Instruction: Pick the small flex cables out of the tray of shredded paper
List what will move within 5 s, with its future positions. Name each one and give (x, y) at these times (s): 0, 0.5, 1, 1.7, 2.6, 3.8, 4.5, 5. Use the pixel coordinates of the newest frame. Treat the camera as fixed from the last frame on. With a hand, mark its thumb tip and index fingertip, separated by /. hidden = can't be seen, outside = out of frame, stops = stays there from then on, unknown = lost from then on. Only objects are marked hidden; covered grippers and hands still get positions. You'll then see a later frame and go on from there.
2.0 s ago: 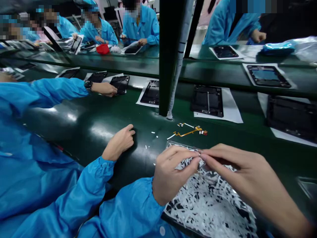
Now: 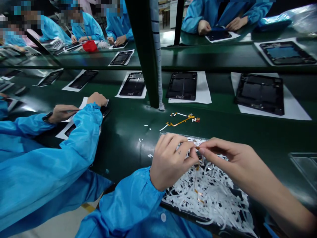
orange flex cable: (197, 149) (191, 144) (203, 155) (246, 159) (222, 157) (197, 153) (227, 176) (205, 155)
left hand: (189, 148)/(193, 149) (187, 142)/(191, 145) (202, 155)/(201, 148) (181, 151)/(180, 153) (207, 165)/(207, 157) (187, 148)/(191, 143) (191, 159)/(192, 159) (211, 164)/(213, 148)
right hand: (201, 149)/(199, 154) (201, 155)/(200, 157) (208, 159)/(202, 157) (231, 161)/(224, 136) (227, 162)/(221, 139) (198, 160)/(196, 165) (219, 164)/(217, 163) (211, 155)/(208, 145)

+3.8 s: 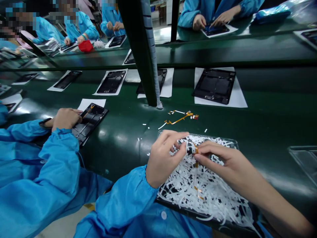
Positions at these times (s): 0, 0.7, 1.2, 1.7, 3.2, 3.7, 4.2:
orange flex cable: (195, 150) (225, 171) (202, 152) (196, 146) (186, 142) (143, 138) (120, 139)
orange flex cable: (196, 173) (196, 173) (196, 173) (196, 173) (196, 173) (196, 173) (185, 174)
left hand: (185, 145)/(188, 140) (189, 155)/(190, 156) (208, 160)/(209, 144) (197, 149)/(198, 143) (185, 147)/(182, 129) (125, 136)/(124, 129) (107, 143)/(104, 136)
right hand: (195, 157)/(194, 161) (215, 160)/(214, 159) (208, 151)/(205, 141) (199, 148)/(197, 149) (191, 151)/(188, 146) (214, 170)/(214, 174) (208, 172)/(195, 172)

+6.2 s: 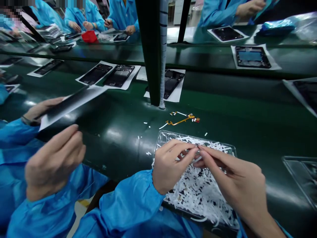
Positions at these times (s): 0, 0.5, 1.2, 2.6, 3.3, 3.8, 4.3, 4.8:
orange flex cable: (198, 149) (195, 151) (202, 154) (205, 156) (202, 152) (204, 159) (217, 170) (208, 170)
left hand: (195, 148)/(197, 149) (187, 148)/(190, 147) (195, 153)/(198, 147) (190, 159)/(197, 151) (183, 142)/(186, 140) (191, 157)/(192, 159) (208, 171)/(205, 157) (203, 164)/(205, 164)
right hand: (203, 155)/(196, 149) (201, 154)/(196, 153) (203, 156)/(198, 157) (209, 160)/(208, 159) (207, 165)/(203, 162) (208, 167)/(203, 165) unknown

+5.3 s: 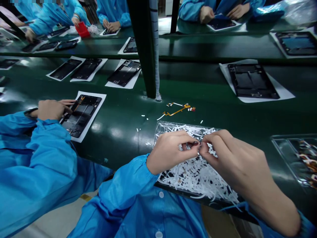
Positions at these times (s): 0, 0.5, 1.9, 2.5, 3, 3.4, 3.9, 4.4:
orange flex cable: (198, 143) (195, 137) (200, 140) (199, 142) (193, 137) (165, 134) (114, 135) hidden
orange flex cable: (177, 112) (177, 112) (177, 112) (177, 112) (177, 112) (177, 112) (172, 113) (177, 103)
left hand: (198, 145)/(199, 146) (190, 138)/(196, 136) (194, 141)/(195, 145) (196, 145)/(197, 150) (194, 142)/(196, 145) (160, 135)/(163, 137) (109, 125)/(113, 125) (122, 132)/(125, 125)
right hand: (205, 144)/(207, 147) (201, 144)/(202, 146) (207, 141)/(204, 143) (218, 141)/(214, 145) (198, 146)/(197, 140) (222, 143)/(227, 153) (174, 117)/(174, 113) (177, 108)/(180, 110)

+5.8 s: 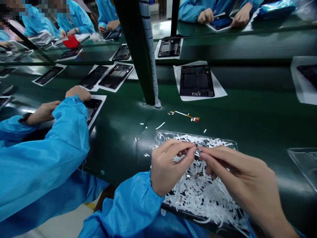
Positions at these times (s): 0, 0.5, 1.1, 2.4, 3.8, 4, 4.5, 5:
orange flex cable: (198, 152) (212, 151) (199, 155) (184, 152) (208, 171) (203, 166) (193, 156) (190, 153)
left hand: (193, 148)/(196, 147) (181, 152)/(193, 150) (195, 155)/(196, 149) (173, 141)/(177, 136) (213, 177)/(209, 165) (199, 164)/(200, 163) (194, 160)/(195, 159) (194, 158)/(191, 163)
right hand: (204, 157)/(195, 152) (214, 155)/(211, 155) (203, 158)/(196, 153) (196, 166)/(190, 165) (209, 171)/(196, 141) (207, 166)/(192, 142) (204, 162)/(200, 159) (197, 156)/(201, 160)

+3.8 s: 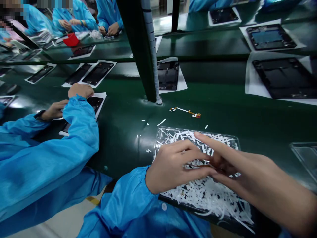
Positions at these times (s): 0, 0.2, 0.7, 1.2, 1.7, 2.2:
orange flex cable: (211, 164) (205, 159) (196, 151) (194, 149) stops
left hand: (216, 171)/(211, 159) (201, 159)/(202, 158) (196, 154)/(197, 153) (196, 153)/(193, 158) (192, 149)/(195, 147) (196, 151)/(192, 158)
right hand: (211, 165)/(199, 136) (210, 160)/(194, 137) (206, 156)/(202, 153) (199, 150)/(203, 154) (205, 153)/(205, 153) (201, 155)/(202, 152)

